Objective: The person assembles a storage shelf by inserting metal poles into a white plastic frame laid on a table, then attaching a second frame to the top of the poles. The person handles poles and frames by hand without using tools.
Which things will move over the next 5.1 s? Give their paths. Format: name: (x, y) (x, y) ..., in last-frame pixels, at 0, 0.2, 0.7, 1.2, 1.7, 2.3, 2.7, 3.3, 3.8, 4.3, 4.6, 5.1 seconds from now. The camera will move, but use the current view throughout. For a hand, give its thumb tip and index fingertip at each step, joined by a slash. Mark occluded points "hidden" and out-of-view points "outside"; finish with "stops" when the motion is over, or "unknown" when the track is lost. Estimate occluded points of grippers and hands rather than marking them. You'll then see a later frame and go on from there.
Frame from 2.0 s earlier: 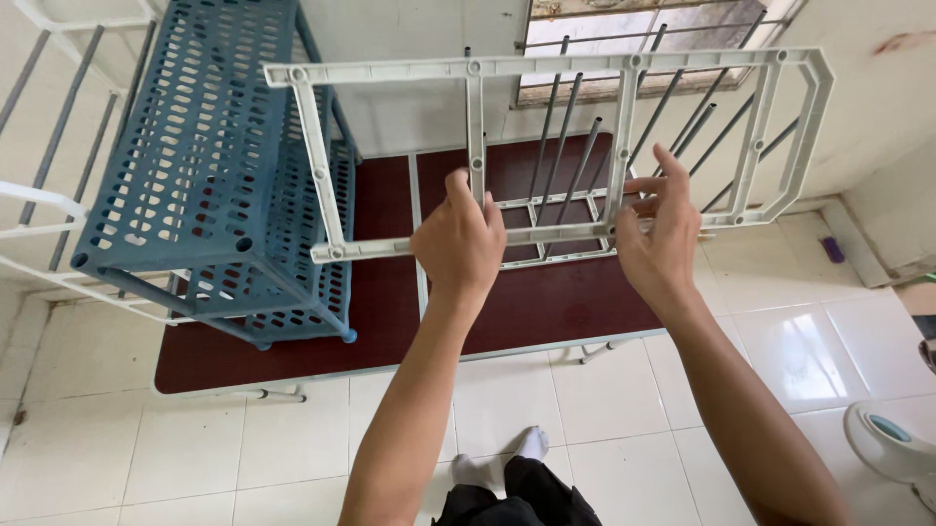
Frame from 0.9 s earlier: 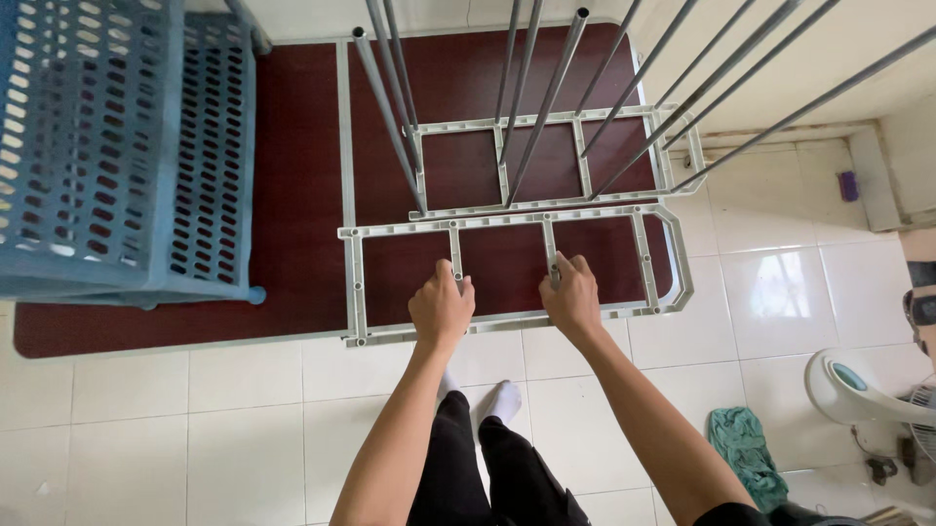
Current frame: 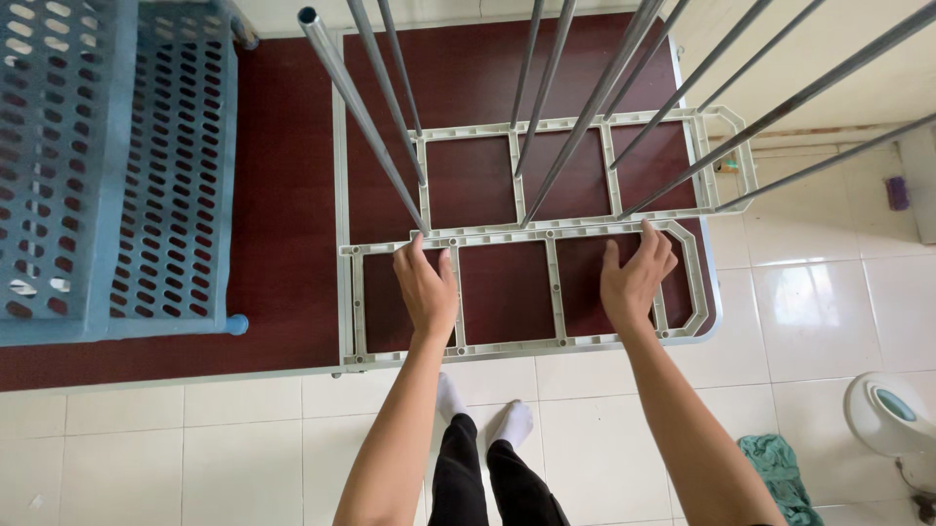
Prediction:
white plastic ladder frame: (524, 292) (524, 292) (524, 292) (524, 292) (521, 290) (498, 219) (497, 191) (491, 163) stops
white frame with gray metal poles: (578, 174) (584, 176) (548, 156) (520, 129) (513, 119) (513, 119) (513, 119) (513, 119) (513, 119) (506, 92) stops
left hand: (447, 249)/(418, 233) (436, 234)/(427, 231) (400, 208)/(393, 209) (365, 180)/(349, 175) (473, 280)/(454, 276) (451, 215)/(434, 200) (448, 191)/(432, 177) (440, 165)/(422, 152) (439, 138)/(415, 112) (448, 135)/(441, 113) (459, 127)/(441, 96) (452, 121)/(443, 119)
right hand: (610, 246)/(643, 222) (626, 224)/(639, 218) (597, 190)/(601, 196) (561, 167)/(572, 159) (552, 269)/(569, 259) (530, 206)/(543, 186) (527, 183)/(540, 162) (518, 159)/(540, 120) (534, 124)/(556, 103) (542, 133)/(552, 122) (542, 125)/(548, 123) (549, 126)/(551, 124)

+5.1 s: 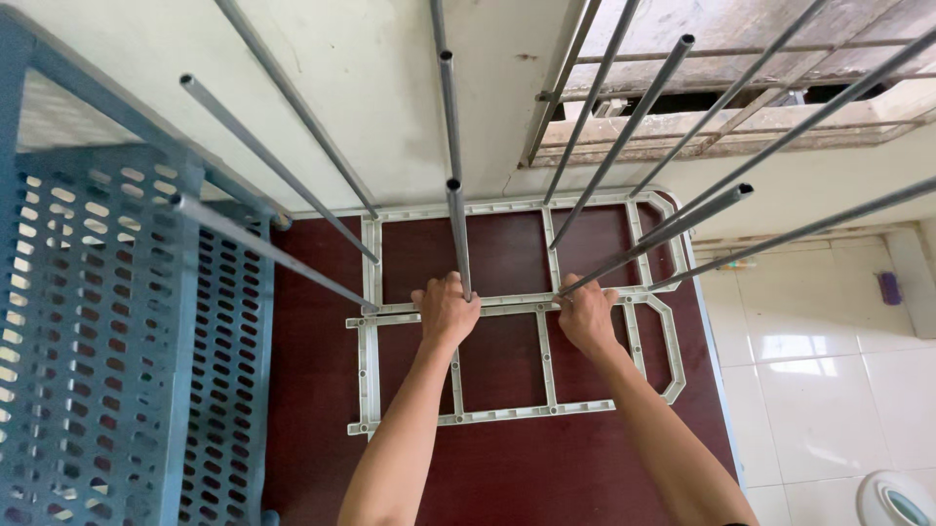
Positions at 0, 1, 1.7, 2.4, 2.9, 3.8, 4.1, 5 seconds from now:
white frame with gray metal poles: (516, 253) (513, 249) (539, 250) (520, 212) (520, 194) (519, 166) (536, 172) (566, 144)
left hand: (470, 294)/(461, 290) (464, 297)/(449, 278) (461, 304)/(460, 271) (457, 242)/(462, 232) (451, 223)/(454, 209) (429, 197)/(435, 171) (431, 189)/(439, 157) (428, 207)/(443, 163)
right hand: (563, 298)/(565, 298) (575, 272)/(570, 255) (591, 286)/(588, 224) (590, 231)/(587, 191) (641, 190)/(595, 178) (660, 146)/(610, 141) (693, 160)/(615, 152) (751, 144)/(657, 144)

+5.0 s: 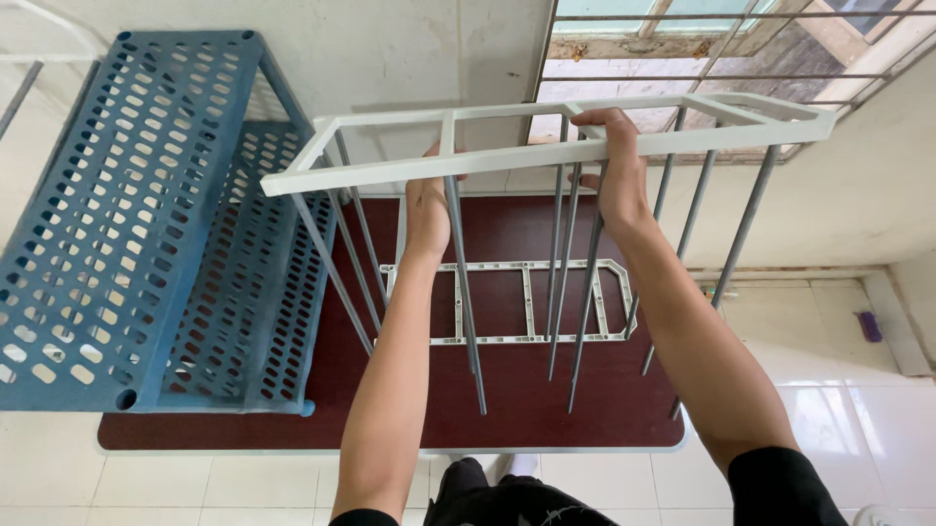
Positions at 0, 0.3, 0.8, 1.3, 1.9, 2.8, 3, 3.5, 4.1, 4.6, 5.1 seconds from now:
white frame with gray metal poles: (534, 133) (536, 123) (550, 118) (539, 156) (533, 176) (513, 155) (523, 162) (539, 176) (509, 168) (461, 167) (449, 199)
left hand: (440, 158)/(454, 139) (467, 199)/(447, 144) (469, 169)/(441, 116) (469, 209)/(442, 143) (463, 234)/(436, 167) (443, 279)/(444, 269) (453, 288)/(454, 282) (508, 338)/(492, 326) (548, 322)/(543, 313) (534, 341)/(533, 335) (530, 346)/(529, 340)
right hand: (617, 120)/(578, 126) (627, 106)/(584, 113) (619, 144)/(589, 118) (602, 203)/(579, 162) (594, 219)/(569, 174) (540, 294)/(544, 270) (548, 291)/(545, 279) (552, 312)/(547, 305) (594, 349)/(598, 337) (609, 344)/(609, 324) (607, 342)/(604, 334)

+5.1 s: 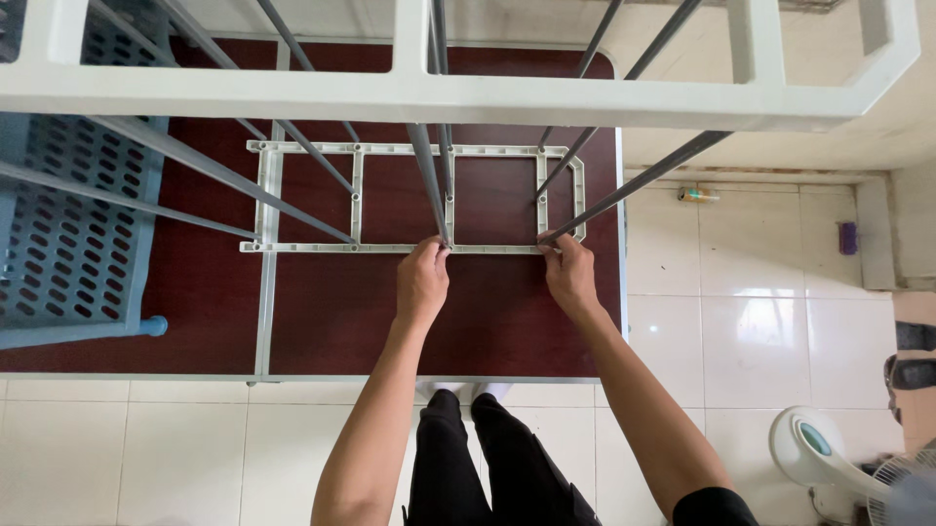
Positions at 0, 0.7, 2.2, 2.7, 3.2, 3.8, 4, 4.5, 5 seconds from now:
left hand: (446, 248)/(444, 241) (447, 245)/(443, 242) (441, 241)/(439, 239) (447, 245)/(443, 232) (440, 191)/(435, 169) (442, 190)/(446, 182) (440, 191)/(442, 185) (431, 180)/(436, 192) (439, 183)/(441, 184)
right hand: (544, 246)/(542, 236) (545, 244)/(540, 236) (543, 242)/(538, 236) (558, 246)/(545, 230) (534, 190)/(535, 175) (546, 188)/(542, 177) (546, 194)/(541, 188) (549, 188)/(542, 183) (545, 191)/(544, 192)

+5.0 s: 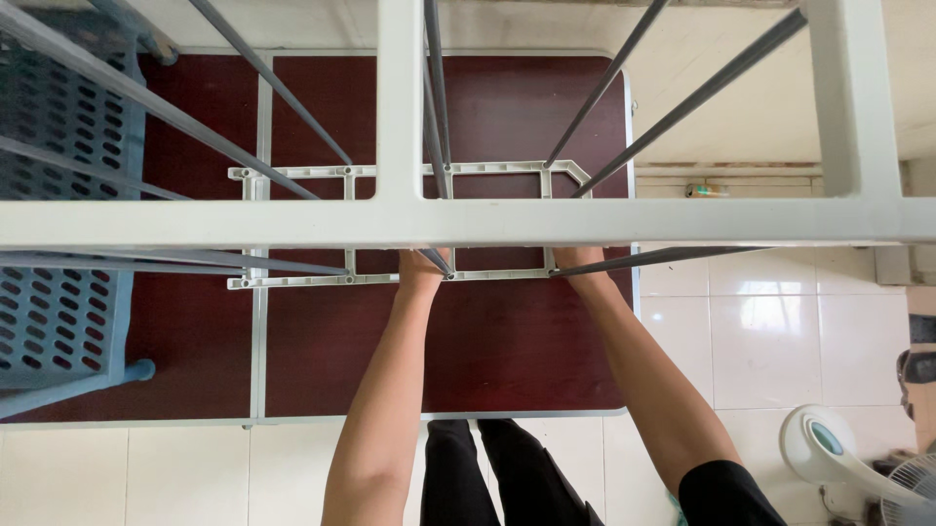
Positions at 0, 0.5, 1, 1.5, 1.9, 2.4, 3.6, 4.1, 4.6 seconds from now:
white frame with gray metal poles: (310, 70) (318, 75) (286, 57) (286, 56) (288, 80) (293, 81) (311, 27) (291, 35) (289, 42)
left hand: (444, 216)/(445, 217) (447, 220)/(445, 215) (441, 272)/(446, 276) (526, 225)/(514, 188) (529, 218)/(520, 180) (529, 216)/(521, 178) (522, 222)/(521, 183) (555, 250)/(523, 194) (553, 245)/(517, 182)
right hand: (555, 218)/(553, 218) (548, 217)/(546, 219) (556, 215)/(556, 202) (552, 172)/(559, 143) (559, 158)/(554, 149) (560, 156)/(555, 150) (562, 163)/(560, 149) (557, 217)/(560, 199) (556, 224)/(555, 217)

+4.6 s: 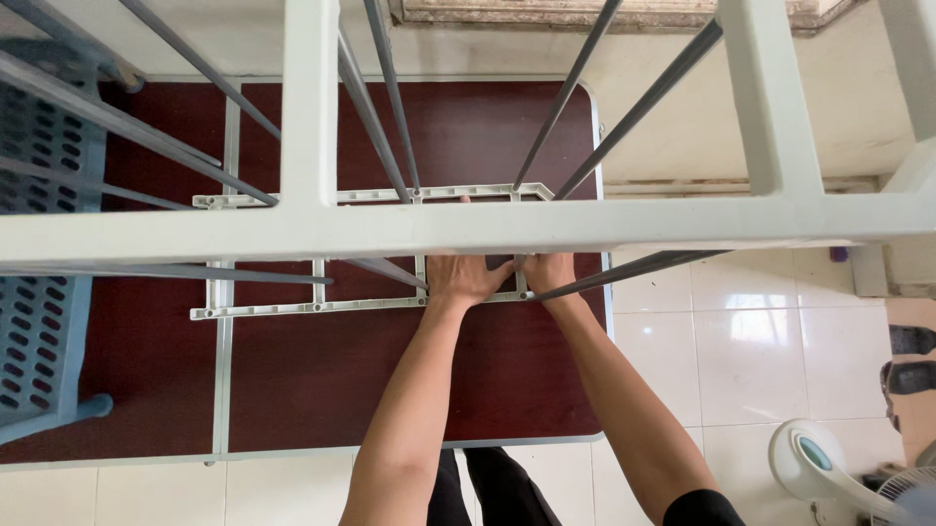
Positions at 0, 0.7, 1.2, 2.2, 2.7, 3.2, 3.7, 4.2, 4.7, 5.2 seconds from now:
white frame with gray metal poles: (246, 70) (236, 86) (235, 53) (221, 60) (218, 73) (234, 94) (269, 85) (290, 59) (313, 57) (344, 65)
left hand: (519, 267)/(482, 204) (504, 262)/(485, 206) (518, 237)/(492, 193) (501, 300)/(510, 274) (504, 307)/(510, 296) (499, 307)/(506, 296) (502, 307)/(510, 296) (505, 308)/(508, 296) (435, 297)/(422, 271) (424, 290)/(420, 290)
right hand: (524, 245)/(522, 238) (512, 240)/(520, 233) (520, 237)/(521, 240) (532, 312)/(525, 291) (528, 302)/(523, 290) (526, 304)/(520, 294) (527, 304)/(522, 295) (525, 308)/(523, 296) (527, 304)/(525, 294) (528, 300)/(523, 293)

